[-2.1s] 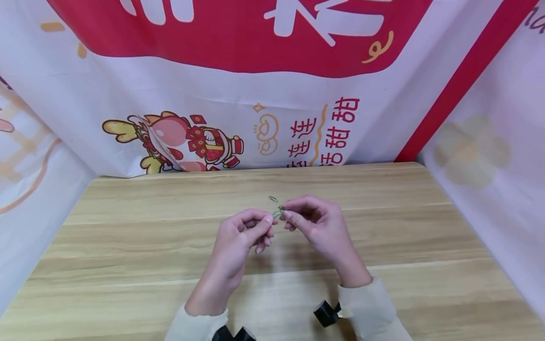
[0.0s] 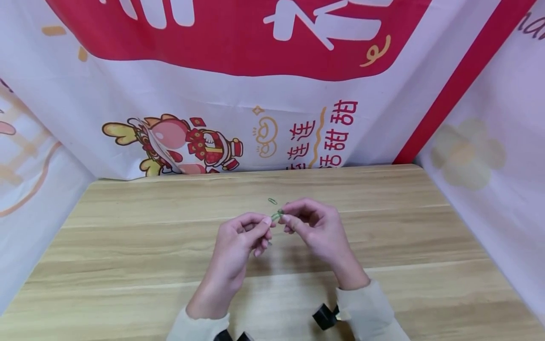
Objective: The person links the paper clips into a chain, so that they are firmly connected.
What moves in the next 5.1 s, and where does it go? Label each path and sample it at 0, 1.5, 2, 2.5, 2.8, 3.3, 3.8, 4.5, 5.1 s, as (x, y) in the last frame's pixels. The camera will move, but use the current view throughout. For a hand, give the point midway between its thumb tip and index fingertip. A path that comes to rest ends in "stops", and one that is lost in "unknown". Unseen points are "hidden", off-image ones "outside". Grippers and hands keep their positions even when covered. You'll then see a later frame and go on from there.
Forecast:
green paper clip chain: (273, 219) (272, 221) (275, 221) (261, 227) (262, 231) stops
green paper clip: (279, 215) (281, 217) (278, 214) (268, 210) (266, 207) (268, 209) stops
green paper clip: hidden hidden hidden (314, 218) (314, 218) (311, 219) (310, 220) (307, 210) (289, 216)
left hand: (269, 223) (269, 224) (272, 218) (264, 215) (261, 214) (262, 215) (263, 216) stops
right hand: (279, 215) (281, 209) (278, 209) (305, 206) (314, 215) (311, 218) (311, 220) (304, 210) (287, 212)

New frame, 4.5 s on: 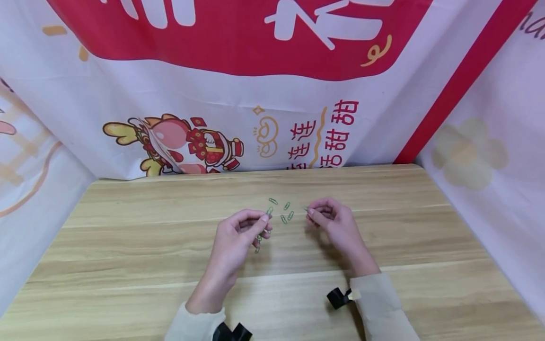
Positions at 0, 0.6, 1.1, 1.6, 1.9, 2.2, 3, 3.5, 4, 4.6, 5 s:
green paper clip chain: (261, 236) (262, 234) (269, 228) (276, 223) (274, 223) (274, 222) (277, 224) (271, 223) (254, 239) stops
green paper clip: (307, 210) (289, 216) (286, 215) (284, 217) (279, 220) (278, 218) (279, 221) (274, 219) (262, 211) stops
left hand: (265, 217) (267, 218) (272, 222) (274, 222) (272, 222) (270, 222) (274, 224) (269, 224) (257, 217) stops
right hand: (305, 210) (288, 212) (285, 209) (282, 209) (276, 214) (273, 217) (277, 217) (280, 214) (265, 225) (266, 232) (263, 230)

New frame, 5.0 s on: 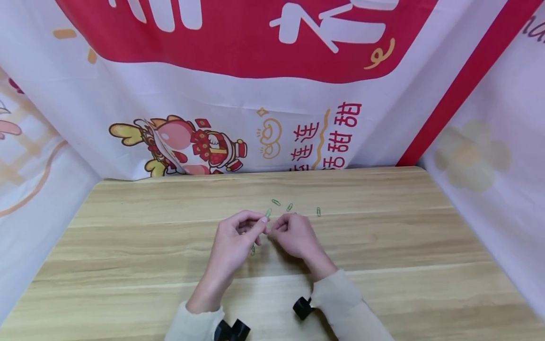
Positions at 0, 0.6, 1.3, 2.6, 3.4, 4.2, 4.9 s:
green paper clip chain: (255, 240) (257, 240) (260, 242) (276, 220) (276, 220) (271, 220) (264, 246)
green paper clip: (267, 232) (283, 211) (287, 213) (282, 215) (281, 215) (283, 214) (277, 218)
right hand: (267, 231) (281, 214) (285, 206) (281, 209) stops

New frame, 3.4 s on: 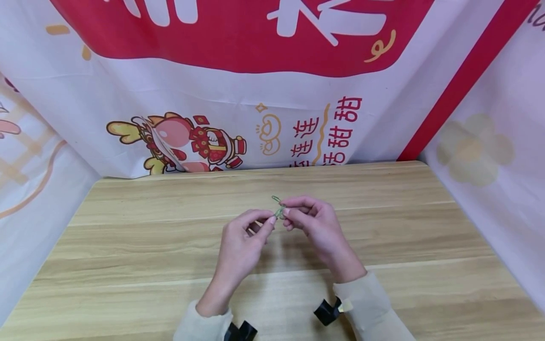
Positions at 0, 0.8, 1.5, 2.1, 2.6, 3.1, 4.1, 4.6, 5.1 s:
green paper clip chain: (276, 218) (271, 217) (264, 244) (260, 244) (261, 244) (260, 244) (261, 245) stops
green paper clip: (281, 212) (283, 211) (277, 215) (269, 209) (272, 210) (271, 211) (273, 212) (275, 212) hidden
green paper clip: hidden hidden hidden (285, 217) (287, 217) (288, 210) (292, 208) (291, 209) (287, 212)
right hand: (279, 208) (284, 205) (282, 208) (282, 215) (288, 220) (284, 212) (292, 204) (292, 204) (288, 207)

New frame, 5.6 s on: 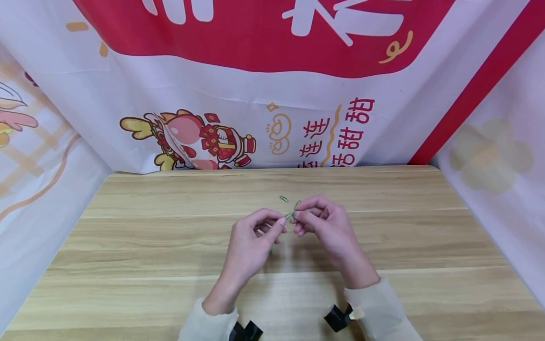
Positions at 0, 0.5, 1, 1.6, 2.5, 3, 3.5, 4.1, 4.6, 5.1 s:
green paper clip chain: (285, 220) (283, 218) (280, 218) (274, 246) (267, 244) (266, 246) stops
green paper clip: (292, 216) (289, 215) (286, 215) (291, 209) (271, 205) (272, 207) (276, 209) (276, 209) (277, 210) (281, 211)
left hand: (282, 220) (280, 220) (277, 218) (280, 219) (268, 210) (268, 212) (271, 214) (271, 212) (274, 213) (276, 214)

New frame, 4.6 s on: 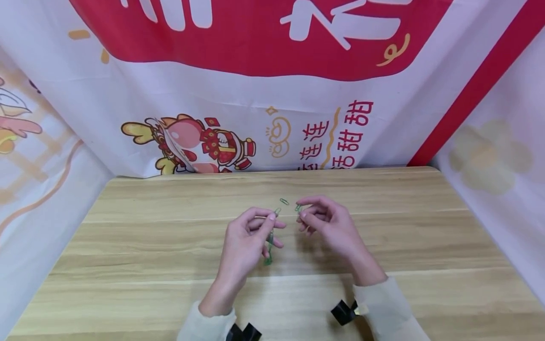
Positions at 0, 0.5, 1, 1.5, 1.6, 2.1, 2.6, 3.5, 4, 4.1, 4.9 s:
green paper clip chain: (269, 249) (270, 251) (270, 254) (272, 254) (272, 254) (284, 223) (288, 223) (272, 255) stops
green paper clip: (301, 212) (297, 214) (291, 217) (290, 218) (290, 218) (291, 218) (295, 216) (286, 217) (282, 211) (282, 212) (286, 215)
left hand: (274, 216) (276, 217) (277, 218) (281, 222) (281, 221) (283, 223) (285, 225) (282, 221) (277, 217) (277, 217) (280, 219)

